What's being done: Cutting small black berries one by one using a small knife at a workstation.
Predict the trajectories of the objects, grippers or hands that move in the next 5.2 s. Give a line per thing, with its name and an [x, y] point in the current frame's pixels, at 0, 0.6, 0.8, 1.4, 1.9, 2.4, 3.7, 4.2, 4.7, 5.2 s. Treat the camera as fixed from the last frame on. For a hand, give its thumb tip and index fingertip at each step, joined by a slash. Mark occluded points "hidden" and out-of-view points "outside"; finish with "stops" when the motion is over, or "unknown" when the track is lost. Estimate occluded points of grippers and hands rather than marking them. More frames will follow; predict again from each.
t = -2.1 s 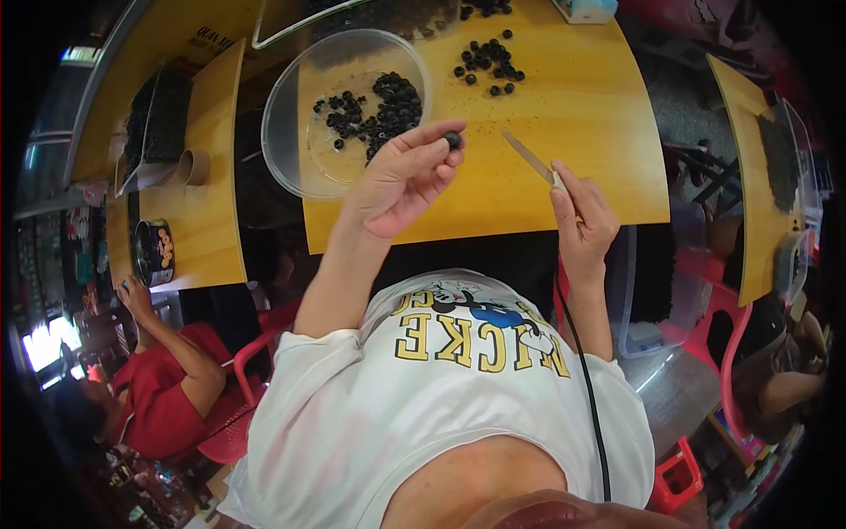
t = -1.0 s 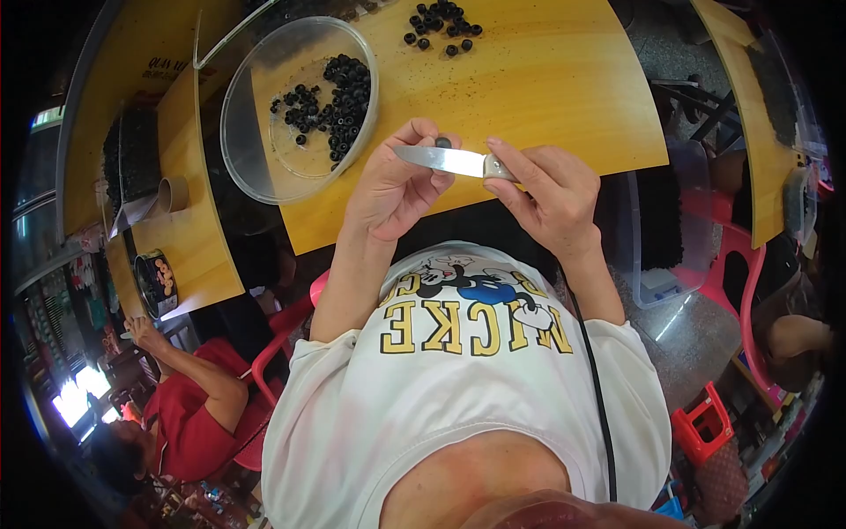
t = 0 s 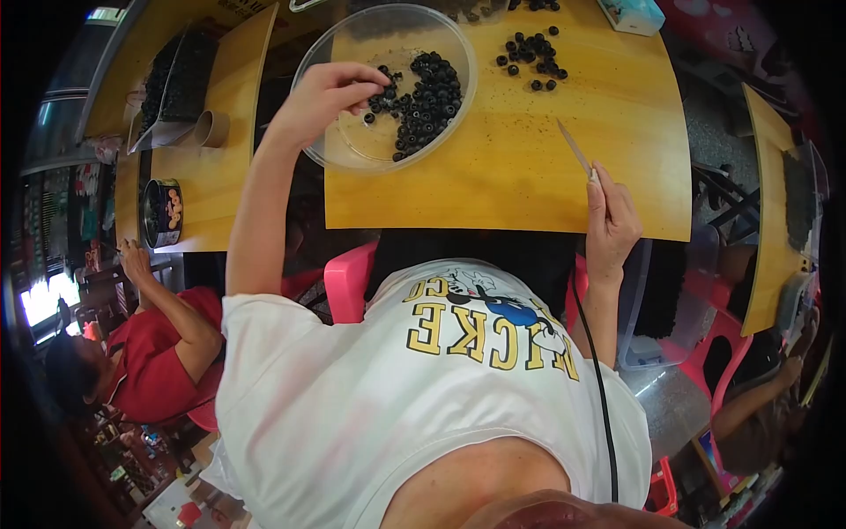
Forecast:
small knife with pale handle: [584, 161] [583, 167] [582, 169] [524, 193] [524, 199] [565, 144] [573, 167] [583, 160] [595, 152] [527, 184]
small black berry: hidden hidden [418, 84] [508, 165] [507, 175] [491, 192] hidden hidden hidden hidden
small black berry: hidden hidden hidden hidden hidden hidden hidden hidden [492, 133] [510, 157]
left hand: [374, 91]/[383, 88] [400, 98]/[399, 89] [410, 85]/[422, 80] [489, 154]/[507, 150] [486, 172]/[502, 156] [481, 179]/[496, 178] [414, 66]/[411, 59] [419, 67]/[417, 57] [474, 118]/[493, 113] [492, 147]/[505, 145]

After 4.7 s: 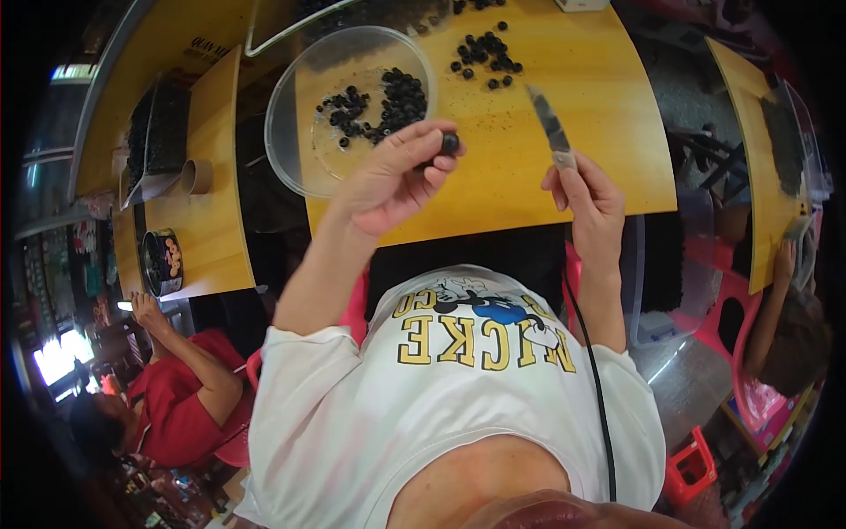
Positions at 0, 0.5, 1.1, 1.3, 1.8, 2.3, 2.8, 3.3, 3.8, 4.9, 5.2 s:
small knife with pale handle: [558, 140] [493, 187] [492, 187] [531, 158] [566, 153] [564, 163] [554, 158] [533, 154] [488, 185] [553, 144] [553, 151]
small black berry: [449, 143] [474, 163] [471, 166] [464, 172] [401, 197] hidden hidden hidden hidden hidden hidden
small black berry: hidden hidden hidden hidden hidden hidden hidden [427, 114] [473, 164] [412, 181] hidden
left hand: [429, 132]/[447, 123] [453, 156]/[467, 152] [448, 164]/[461, 154] [449, 169]/[456, 158] [378, 186]/[409, 187] outside [392, 82]/[392, 71] [416, 115]/[432, 103] [453, 153]/[469, 147] [402, 179]/[423, 161] [368, 69]/[379, 64]
right hand: [562, 171]/[550, 150] [515, 208]/[521, 178] [515, 206]/[520, 177] [548, 180]/[553, 157] [578, 172]/[580, 153] [578, 182]/[579, 162] [568, 176]/[569, 157] [555, 172]/[556, 146] [513, 205]/[515, 173] [569, 166]/[570, 145] [567, 170]/[567, 150]

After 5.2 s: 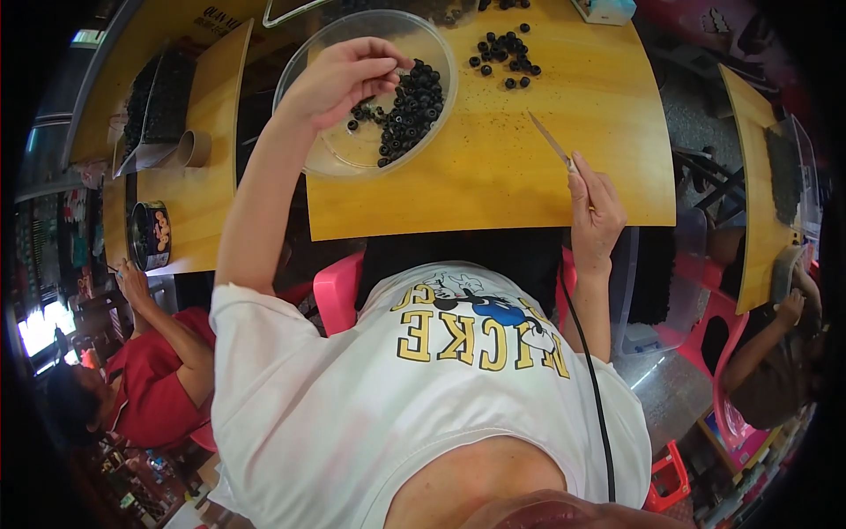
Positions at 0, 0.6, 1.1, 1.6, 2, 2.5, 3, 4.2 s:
small knife with pale handle: [563, 156] [564, 158] [569, 163] [525, 197] [517, 194] [590, 157] [585, 165] [555, 157]
small black berry: hidden [401, 57] [482, 140] [502, 163] [501, 168] [498, 185] hidden hidden
left hand: [388, 53]/[400, 49] [396, 49]/[420, 46] [463, 148]/[481, 123] [487, 165]/[502, 149] [487, 170]/[500, 154] [488, 179]/[504, 167] [369, 49]/[389, 53] [476, 171]/[491, 159]
right hand: [575, 176]/[577, 156] [577, 179]/[580, 161] [580, 186]/[584, 163] [542, 218]/[554, 187] [536, 215]/[546, 187] [592, 174]/[601, 156] [595, 184]/[596, 165] [568, 179]/[566, 155]

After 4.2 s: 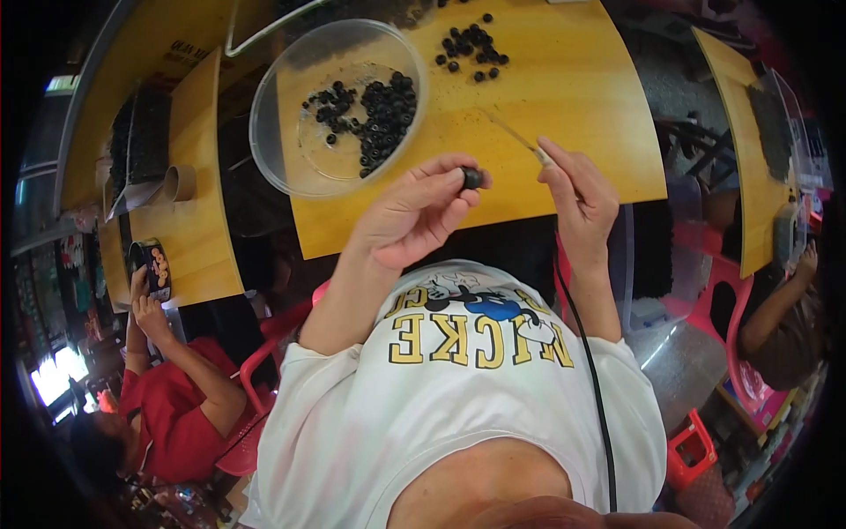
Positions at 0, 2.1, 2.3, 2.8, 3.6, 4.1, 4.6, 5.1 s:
small knife with pale handle: [531, 147] [536, 162] [538, 161] [541, 159] [532, 160] [484, 192] [486, 186] [542, 150]
small handful of black berries: hidden hidden hidden [358, 61] [470, 162] [469, 168] [467, 171] [458, 179]
left hand: [452, 172]/[466, 158] [359, 73]/[367, 68] [373, 81]/[376, 68] [355, 61]/[367, 61] [457, 166]/[466, 147] [451, 165]/[466, 156] [447, 166]/[465, 160] [444, 168]/[461, 158]
right hand: [548, 167]/[543, 143] [551, 179]/[550, 161] [552, 179]/[552, 162] [556, 177]/[554, 159] [545, 180]/[540, 156] [509, 206]/[514, 176] [510, 202]/[512, 175] [558, 170]/[561, 152]

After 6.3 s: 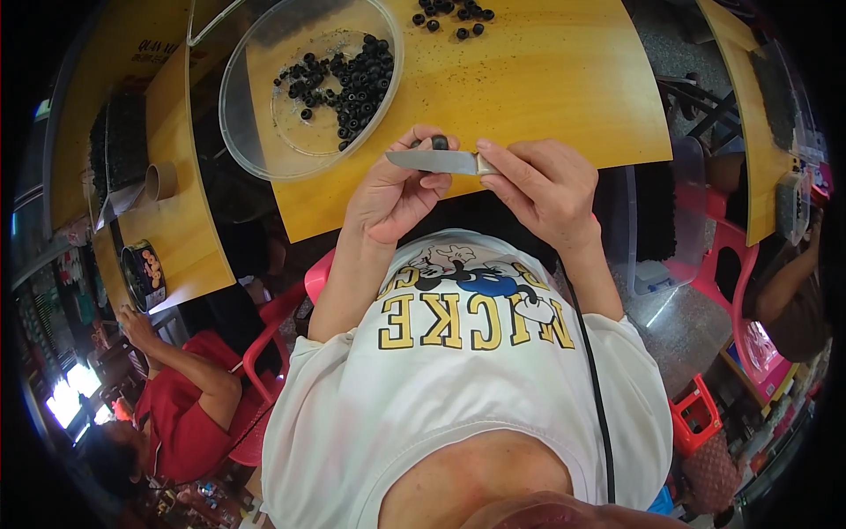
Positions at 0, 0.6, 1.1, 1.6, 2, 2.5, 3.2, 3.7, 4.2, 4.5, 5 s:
small knife with pale handle: [461, 163] [524, 113] [563, 114] [633, 115] [622, 123] [539, 66] [591, 66] [597, 73] [576, 67] [577, 67] [566, 73]
round clear plastic bowl: [311, 85] [311, 85] [311, 85] [311, 85] [311, 85] [316, 102] [315, 120] stops
small handful of black berries: [436, 143] [437, 154] [431, 229] [238, 77] hidden hidden hidden hidden hidden hidden hidden
left hand: [418, 139]/[432, 132] [421, 152]/[436, 136] [426, 215]/[441, 217] [223, 57]/[250, 55] [209, 9]/outside [332, 208]/[341, 191] [353, 147]/[364, 119] [320, 107]/[329, 95] [300, 81]/[310, 69] [304, 83]/[312, 74] [292, 85]/[296, 71]
right hand: [489, 177]/[486, 145] [536, 140]/[536, 117] [575, 131]/[574, 110] [632, 141]/[634, 120] [623, 146]/[624, 125] [525, 94]/[521, 77] [578, 84]/[565, 71] [582, 92]/[570, 77] [564, 89]/[553, 74] [567, 90]/[553, 76] [556, 96]/[542, 81]

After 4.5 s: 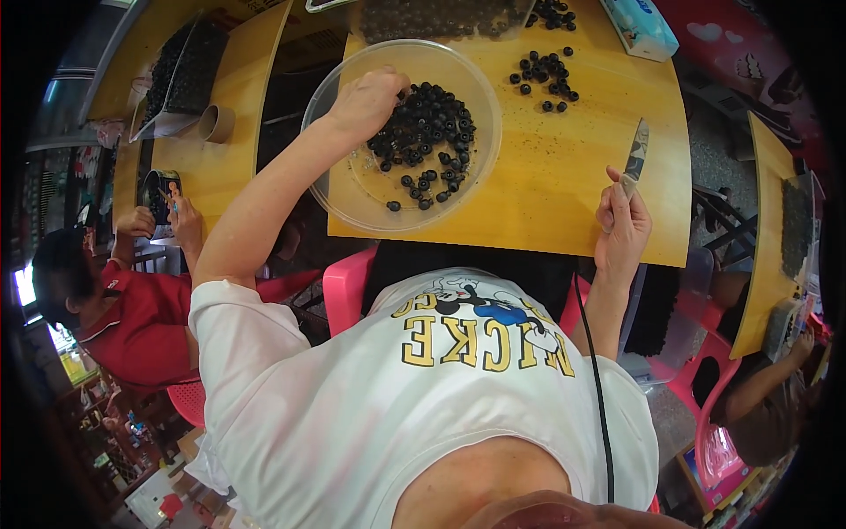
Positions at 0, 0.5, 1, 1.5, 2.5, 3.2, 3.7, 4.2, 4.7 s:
small knife with pale handle: [632, 169] [621, 172] [605, 196] [570, 204] [596, 195] [611, 180] [595, 163] [612, 79] [607, 107]
small black berry: hidden [399, 94] [558, 195] [560, 182] [554, 210] [373, 215] hidden hidden hidden
left hand: [393, 94]/[403, 89] [395, 95]/[401, 83] [538, 189]/[558, 177] [548, 172]/[561, 171] [544, 204]/[554, 191] [354, 212]/[365, 208] [430, 130]/[437, 122] [429, 121]/[437, 114] [431, 115]/[436, 103]
right hand: [617, 186]/[609, 170] [607, 189]/[600, 172] [607, 208]/[598, 186] [581, 223]/[594, 195] [602, 220]/[612, 202] [615, 196]/[612, 178] [609, 180]/[612, 164] [621, 95]/[629, 90] [622, 123]/[627, 113]

